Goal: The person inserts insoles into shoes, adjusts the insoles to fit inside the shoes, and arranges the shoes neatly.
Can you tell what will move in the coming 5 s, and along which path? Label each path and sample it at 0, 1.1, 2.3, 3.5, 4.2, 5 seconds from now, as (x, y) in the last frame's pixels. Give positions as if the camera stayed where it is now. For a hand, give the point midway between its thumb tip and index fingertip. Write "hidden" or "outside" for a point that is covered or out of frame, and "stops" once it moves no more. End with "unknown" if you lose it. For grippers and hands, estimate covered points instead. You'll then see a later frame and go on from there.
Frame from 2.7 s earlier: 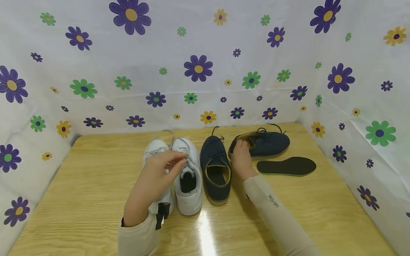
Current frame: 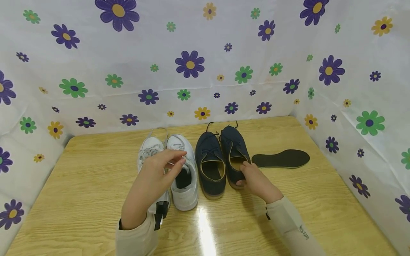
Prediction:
black insole: (281, 159) (281, 159) (281, 159) (282, 159) (282, 144) (221, 142)
left hand: (180, 156) (181, 157) (174, 157) (175, 157) (177, 158) (187, 150)
right hand: (231, 178) (232, 183) (285, 156) (293, 153) (288, 137) (233, 150)

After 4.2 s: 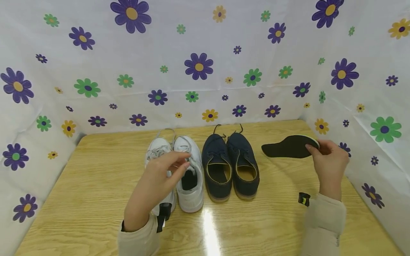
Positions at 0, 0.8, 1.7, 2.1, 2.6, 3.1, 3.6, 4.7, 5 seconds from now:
black insole: (291, 148) (229, 146) (199, 147) (191, 143) (204, 146) (226, 164) (230, 164) (249, 173) (260, 178)
left hand: (184, 159) (194, 152) (187, 150) (176, 144) (161, 137) (196, 164) (199, 164) (224, 157) (218, 144)
right hand: (298, 142) (241, 153) (233, 148) (227, 147) (234, 150) (242, 155) (245, 153) (234, 166) (246, 165)

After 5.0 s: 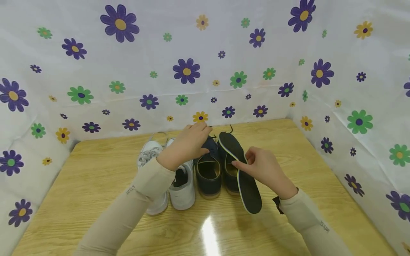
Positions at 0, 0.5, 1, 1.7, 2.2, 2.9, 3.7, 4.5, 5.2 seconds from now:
navy blue lace-up shoe: (231, 164) (231, 164) (227, 159) (225, 159) (224, 159) stops
black insole: (242, 171) (260, 186) (252, 195) (244, 190) (242, 184) (240, 181) (235, 173) (234, 171) (233, 170)
left hand: (205, 142) (223, 151) (233, 158) (230, 156) (229, 154) (229, 155) (227, 152) stops
right hand: (232, 161) (248, 171) (238, 178) (230, 174) (227, 169) (224, 168) (226, 171) (224, 180) (225, 174)

